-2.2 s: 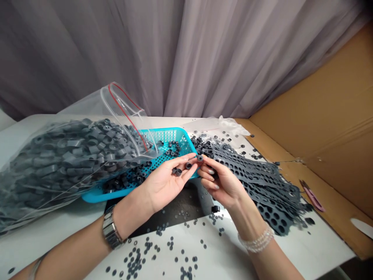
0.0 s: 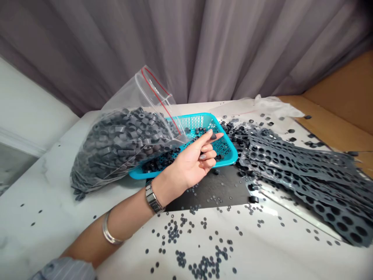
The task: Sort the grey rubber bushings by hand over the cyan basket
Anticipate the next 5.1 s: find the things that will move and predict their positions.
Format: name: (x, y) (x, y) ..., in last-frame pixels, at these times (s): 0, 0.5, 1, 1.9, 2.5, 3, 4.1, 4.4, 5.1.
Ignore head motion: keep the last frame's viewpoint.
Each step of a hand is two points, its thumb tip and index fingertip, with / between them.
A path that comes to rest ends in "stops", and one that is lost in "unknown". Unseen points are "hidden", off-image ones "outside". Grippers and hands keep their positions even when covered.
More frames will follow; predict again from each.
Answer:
small handful of grey bushings: (202, 156) (201, 156) (201, 154) (212, 157) (206, 154) (202, 151) (207, 152) stops
grey rubber bushing: (213, 136) (213, 136) (212, 134) (226, 141) hidden hidden hidden hidden hidden
left hand: (212, 130)/(223, 134) (212, 129)/(222, 133) (212, 128)/(221, 134) (223, 140)/(228, 140) (209, 139)/(217, 137) (206, 133)/(209, 132) (204, 135)/(220, 133) (205, 135)/(221, 133) (215, 149)/(220, 133)

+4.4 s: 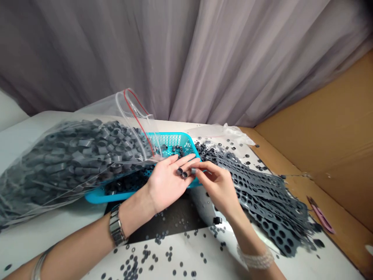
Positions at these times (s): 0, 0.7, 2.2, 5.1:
clear zip bag of grey bushings: (76, 159) (76, 159) (76, 159) (47, 144)
small handful of grey bushings: (182, 173) (182, 173) (209, 150) hidden
left hand: (180, 156)/(194, 155) (187, 171)/(194, 155) (188, 163)/(197, 161) (19, 26)/outside
right hand: (196, 170)/(191, 169) (191, 174)/(189, 170) (211, 142)/(213, 141) (130, 175)/(125, 160)

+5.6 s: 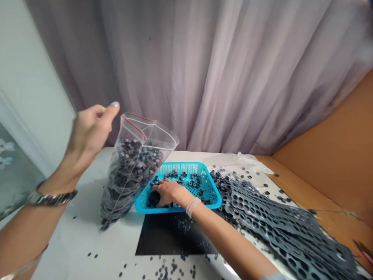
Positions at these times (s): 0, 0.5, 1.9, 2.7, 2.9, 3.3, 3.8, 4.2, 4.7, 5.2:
large handful of grey bushings: hidden (175, 192) (182, 184) (181, 187) (182, 187) (182, 187) (186, 191) stops
few grey rubber bushings: hidden hidden hidden (198, 184) (208, 180) (209, 182) (203, 183) (199, 184) (207, 187) (212, 190)
right hand: (160, 203)/(152, 191) (179, 207)/(171, 185) (193, 177)/(186, 164) (199, 182)/(199, 186) (206, 181)/(205, 182) (211, 183)/(212, 183) (204, 184)/(204, 183) (201, 184)/(199, 186) (213, 186)/(209, 184) (213, 181)/(207, 182)

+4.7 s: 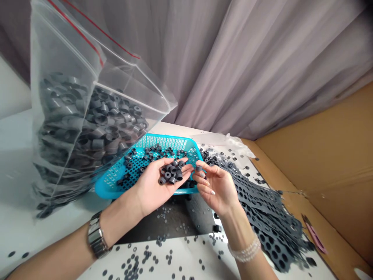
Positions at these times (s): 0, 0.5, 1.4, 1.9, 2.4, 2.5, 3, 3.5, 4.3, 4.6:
few grey rubber bushings: (199, 169) (205, 173) (202, 176) (204, 173) (205, 170) (206, 173) (201, 171) (196, 168) (201, 179) (203, 178)
right hand: (206, 168)/(203, 165) (208, 162)/(201, 163) (199, 166)/(196, 162) (194, 168)/(194, 171) (207, 166)/(209, 168) (209, 168)/(212, 169) (184, 173)/(184, 173) (195, 169)/(196, 172) (185, 174)/(184, 173) (198, 166)/(200, 170)

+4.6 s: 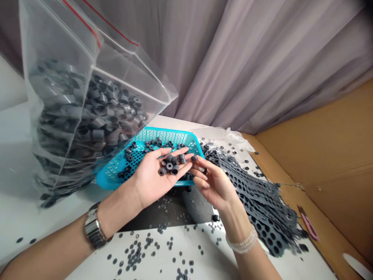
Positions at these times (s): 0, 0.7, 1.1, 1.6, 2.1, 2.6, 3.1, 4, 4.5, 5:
large handful of grey bushings: (171, 164) (171, 165) (173, 168) (176, 171) (176, 172) (174, 171) (172, 170) (175, 177) (170, 169) (166, 163)
few grey rubber bushings: (204, 170) (205, 169) (204, 172) (205, 171) (206, 171) (207, 170) (206, 171) (210, 175) (206, 169) (210, 138)
left hand: (172, 151)/(183, 148) (175, 152)/(183, 147) (181, 158)/(188, 149) (185, 162)/(187, 153) (187, 164)/(190, 155) (183, 162)/(187, 152) (180, 169)/(187, 150) (189, 170)/(193, 161) (179, 156)/(187, 152) (168, 150)/(174, 146)
right hand: (199, 159)/(200, 162) (204, 163)/(204, 157) (187, 164)/(186, 162) (193, 160)/(191, 159) (199, 157)/(206, 168) (206, 158)/(197, 156) (209, 155)/(195, 155) (190, 170)/(189, 161) (207, 155)/(202, 159) (219, 127)/(213, 121)

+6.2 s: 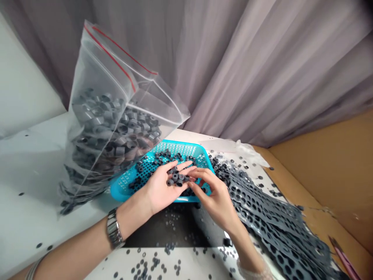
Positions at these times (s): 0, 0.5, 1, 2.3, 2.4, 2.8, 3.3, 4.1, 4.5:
grey rubber bushing: hidden hidden hidden (206, 173) (206, 174) (207, 174) (213, 189) hidden hidden
grey rubber bushing: hidden hidden hidden hidden hidden hidden hidden (191, 178) (199, 176)
left hand: (180, 162)/(190, 161) (183, 163)/(192, 161) (184, 165)/(194, 164) (182, 164)/(194, 166) (183, 164)/(194, 166) (183, 165)/(194, 166) (182, 163)/(194, 166) (183, 163)/(197, 164) (183, 163)/(198, 165)
right hand: (192, 182)/(187, 177) (193, 184)/(191, 180) (213, 177)/(208, 170) (209, 173)/(214, 182) (209, 173)/(216, 183) (210, 171)/(219, 186) (209, 174)/(205, 182) (196, 180)/(193, 183) (205, 175)/(209, 186)

